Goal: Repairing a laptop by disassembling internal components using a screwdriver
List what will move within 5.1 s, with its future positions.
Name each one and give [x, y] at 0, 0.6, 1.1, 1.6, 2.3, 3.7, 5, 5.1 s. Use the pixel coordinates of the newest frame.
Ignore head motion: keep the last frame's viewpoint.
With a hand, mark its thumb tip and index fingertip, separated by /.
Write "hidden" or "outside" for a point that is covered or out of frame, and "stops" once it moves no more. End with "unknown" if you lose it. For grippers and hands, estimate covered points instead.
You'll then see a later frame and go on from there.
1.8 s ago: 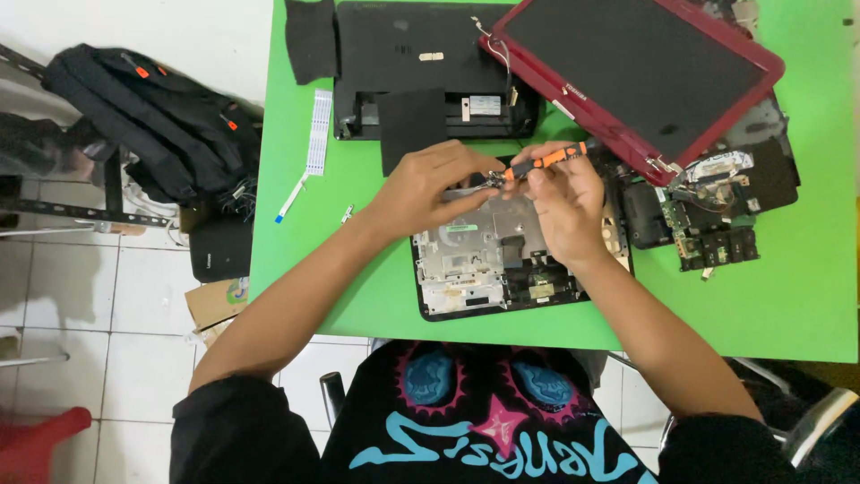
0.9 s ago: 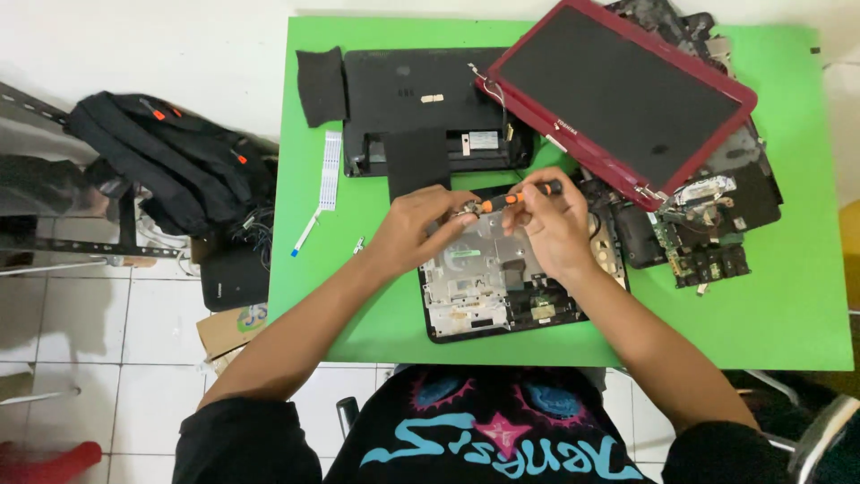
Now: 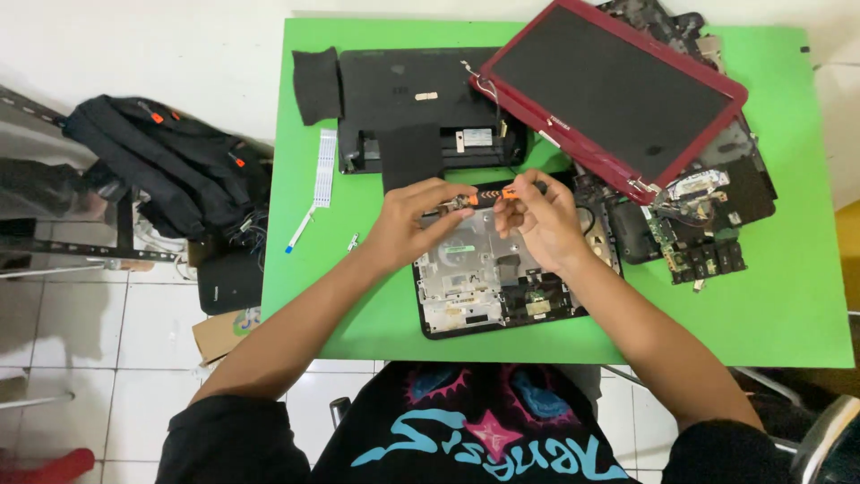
orange and black screwdriver: [503, 194] [502, 196] [505, 192] [548, 206] [573, 188] [562, 197] [566, 191] [567, 192]
left hand: [469, 213]/[477, 193] [471, 214]/[474, 165] [472, 221]/[471, 201] [466, 283]/[481, 214] [457, 275]/[477, 223] [476, 222]/[469, 217] [515, 232]/[513, 229] [514, 232]/[511, 231]
right hand: [518, 180]/[512, 190] [513, 188]/[503, 189] [517, 194]/[509, 184] [541, 206]/[539, 203] [571, 192]/[563, 185] [563, 198]/[550, 193] [565, 191]/[552, 186] [566, 191]/[553, 186]

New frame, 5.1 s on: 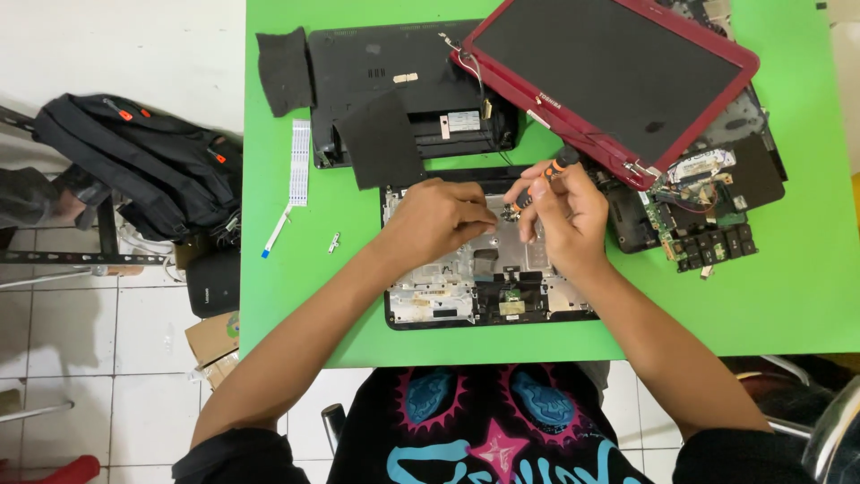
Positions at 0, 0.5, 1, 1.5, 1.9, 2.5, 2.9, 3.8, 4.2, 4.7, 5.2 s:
orange and black screwdriver: [543, 183] [544, 179] [528, 180] [534, 178] [523, 175] [577, 188] [739, 204] [801, 257] [815, 258] [821, 256] [772, 246]
laptop top case with silver keyboard: [493, 250] [493, 250] [493, 250] [493, 250] [493, 250] [493, 250] [495, 240] [507, 246] [516, 236] [536, 315] [428, 77]
left hand: [489, 228]/[486, 228] [492, 217]/[491, 211] [476, 214]/[471, 210] [464, 191]/[461, 190] [461, 190]/[461, 186] [470, 206]/[475, 191] [524, 320]/[527, 273] [548, 342]/[557, 334] [558, 316]/[579, 310] [573, 414]/[599, 398] [362, 138]/[341, 102]
right hand: [542, 182]/[528, 176] [543, 178]/[530, 174] [525, 181]/[515, 182] [538, 178]/[524, 173] [525, 177]/[509, 170] [580, 194]/[574, 174] [760, 228]/[746, 192] [825, 274]/[801, 249] [844, 273]/[817, 248] [843, 265]/[813, 248] [795, 248]/[760, 238]

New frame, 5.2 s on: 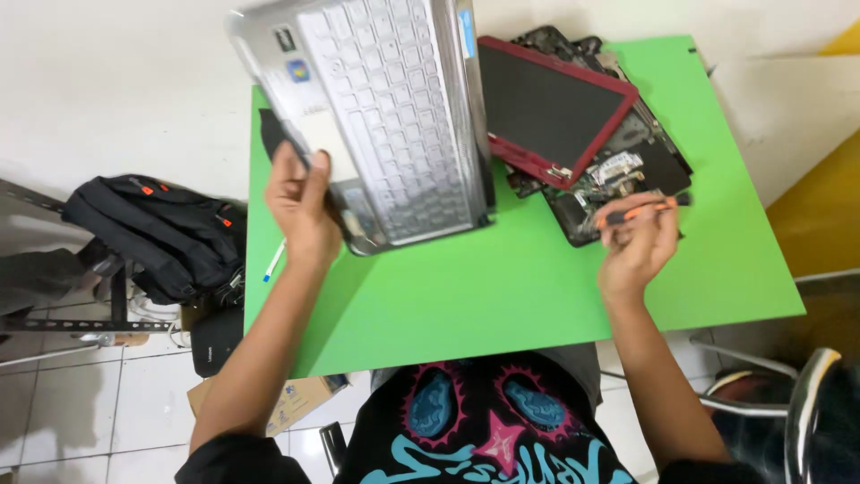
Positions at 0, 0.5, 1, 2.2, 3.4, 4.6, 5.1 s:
orange and black screwdriver: [642, 210] [542, 139] [534, 115] [504, 219] [480, 253] [505, 232] [493, 249]
laptop top case with silver keyboard: [376, 118] [431, 203] [422, 218] [386, 258] [383, 268] stops
left hand: [319, 153]/[303, 129] [383, 188]/[390, 175] [416, 216]/[443, 209] [453, 196]/[450, 159] [441, 213]/[449, 196] [446, 206]/[450, 199] [431, 193]/[450, 182]
right hand: [655, 207]/[635, 206] [523, 134]/[519, 123] [477, 110]/[484, 100] [473, 209]/[472, 206] [471, 248]/[456, 209] [473, 211]/[473, 211] [496, 211]/[491, 208]

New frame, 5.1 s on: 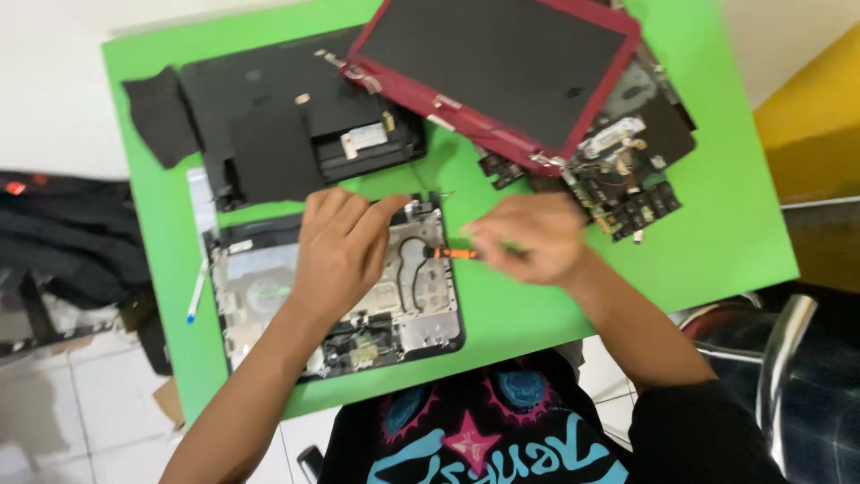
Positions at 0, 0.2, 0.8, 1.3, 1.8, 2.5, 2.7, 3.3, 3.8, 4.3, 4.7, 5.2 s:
black square cloth: [275, 152] [275, 152] [262, 171] [278, 104] [432, 203] [429, 198] [432, 227] [434, 231] [440, 194] [446, 210] [447, 199] [451, 199]
left hand: [385, 216]/[410, 200] [389, 225]/[410, 200] [397, 248]/[408, 226] [394, 243]/[400, 215] [401, 269]/[415, 244] [394, 277]/[407, 245] stops
right hand: [476, 241]/[469, 235] [555, 181]/[545, 174] [205, 175]/[177, 174] [229, 133]/[224, 116] [411, 216]/[390, 199] [422, 196]/[392, 177] [412, 226]/[398, 215] [418, 225]/[403, 214] [438, 196]/[395, 189] [414, 215]/[401, 199] [431, 219]/[416, 207] [429, 219]/[416, 206]

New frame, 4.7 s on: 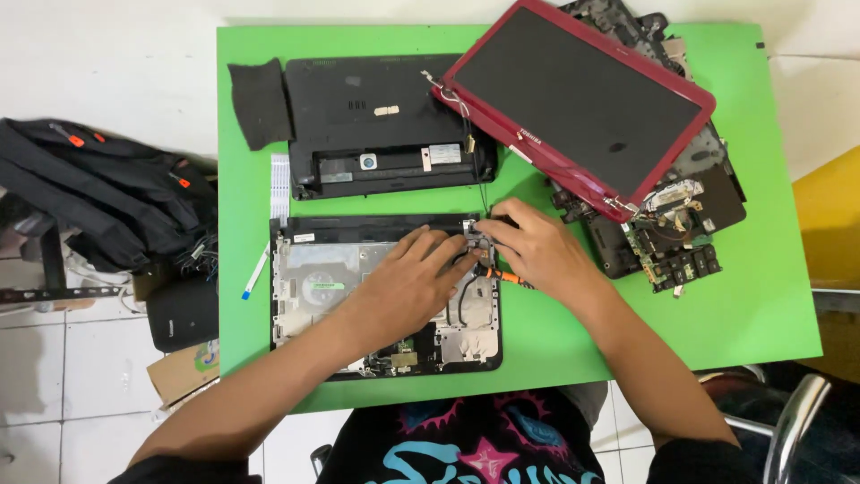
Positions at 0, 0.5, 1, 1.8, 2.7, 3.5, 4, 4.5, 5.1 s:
orange and black screwdriver: [511, 277] [511, 277] [511, 277] [511, 277] [511, 277] [511, 277] [511, 277] [507, 270] [571, 191]
black square cloth: [505, 223] [509, 224] [501, 228] [521, 228] [527, 223] [541, 219] [564, 240] stops
left hand: [456, 291]/[475, 258] [454, 292]/[471, 259] [454, 291]/[471, 258] [459, 290]/[479, 247] [477, 301]/[484, 240] [474, 303]/[485, 242] [470, 303]/[476, 250] [468, 287]/[482, 236] [504, 281]/[524, 243]
right hand: [495, 239]/[483, 226] [493, 239]/[484, 225] [486, 247]/[482, 234] [531, 213]/[510, 212] [514, 221]/[516, 190] [541, 220]/[552, 180] [532, 246]/[507, 221] [496, 274]/[506, 261] [626, 177]/[600, 157]

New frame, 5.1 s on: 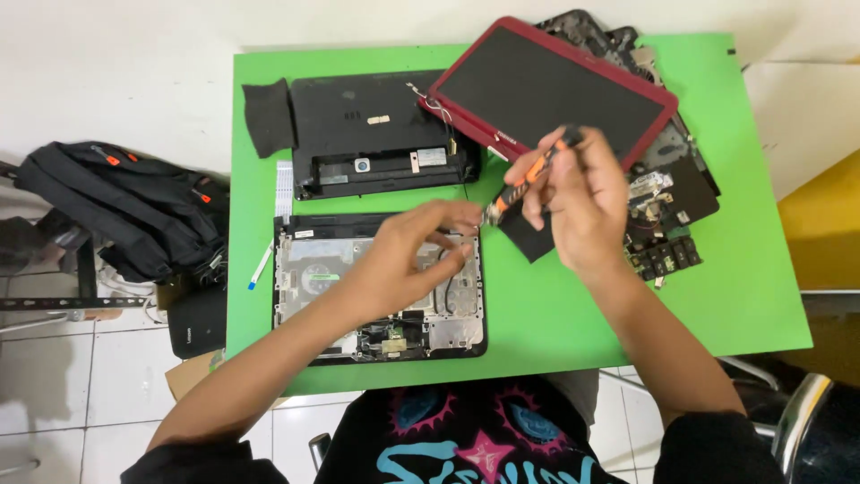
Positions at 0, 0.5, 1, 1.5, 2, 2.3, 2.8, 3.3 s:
orange and black screwdriver: [531, 175] [538, 123] [562, 140] [566, 161] [567, 162] [575, 158] [566, 149] [602, 128]
left hand: [467, 251]/[482, 215] [443, 181]/[445, 156] [452, 187]/[472, 165] [453, 196]/[466, 179] [462, 200]/[476, 179] [434, 183]/[478, 169] [440, 163]/[472, 174] [431, 152]/[409, 172]
right hand: [565, 153]/[547, 140] [594, 108]/[572, 107] [593, 137]/[575, 108] [586, 159]/[574, 146] [585, 157]/[572, 149] [595, 166]/[584, 162] [584, 151]/[575, 143] [646, 119]/[622, 116]

